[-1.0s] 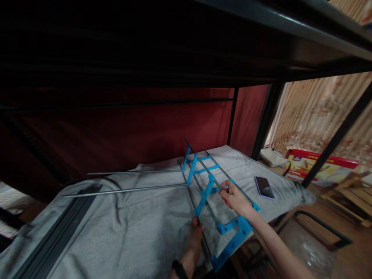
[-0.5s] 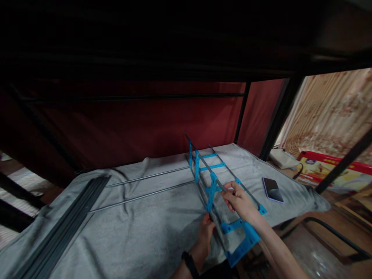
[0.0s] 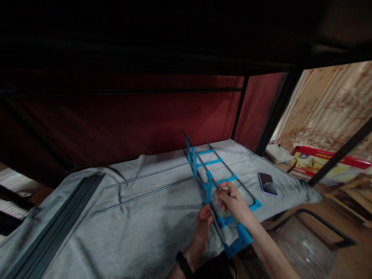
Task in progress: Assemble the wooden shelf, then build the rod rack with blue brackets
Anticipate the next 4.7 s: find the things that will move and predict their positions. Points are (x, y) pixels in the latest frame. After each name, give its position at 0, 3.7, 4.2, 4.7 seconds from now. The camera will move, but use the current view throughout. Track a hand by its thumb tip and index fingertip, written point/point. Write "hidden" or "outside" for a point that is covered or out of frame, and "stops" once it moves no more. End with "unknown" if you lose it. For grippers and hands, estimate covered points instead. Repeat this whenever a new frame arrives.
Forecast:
rack side frame with blue brackets: (223, 177) hidden hidden outside

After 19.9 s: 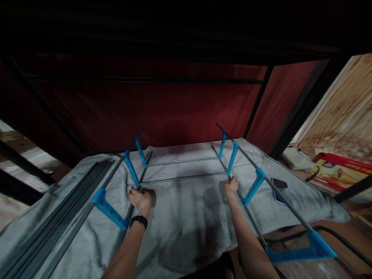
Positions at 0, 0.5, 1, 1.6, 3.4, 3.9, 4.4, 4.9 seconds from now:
rack side frame with blue brackets and two cross rods: (243, 172) (246, 173) (248, 173) (249, 172) (248, 166) (246, 166) (246, 169) (246, 175)
rack side frame with blue brackets: (122, 188) (120, 189) (119, 190) (123, 193) hidden (119, 198) (123, 195) (122, 193)
right hand: (227, 183)/(232, 177) (228, 176)/(229, 173) (229, 176)/(231, 175) (230, 176)/(231, 177) (221, 163)/(222, 162) (220, 164)/(222, 162) unknown

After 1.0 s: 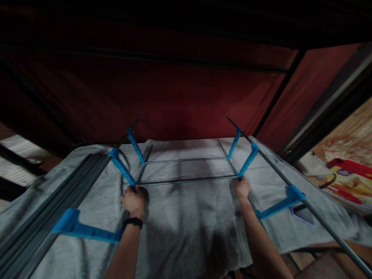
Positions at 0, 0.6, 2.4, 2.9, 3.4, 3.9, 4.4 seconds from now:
rack side frame with blue brackets and two cross rods: (262, 180) (262, 178) (259, 170) (257, 169) (260, 175) (265, 186) (265, 186)
rack side frame with blue brackets: (109, 192) (115, 197) hidden (111, 200) (114, 198) (111, 201) (111, 201)
right hand: (237, 180)/(239, 178) (238, 179)/(239, 180) (227, 163)/(228, 162) (226, 164)/(228, 162) unknown

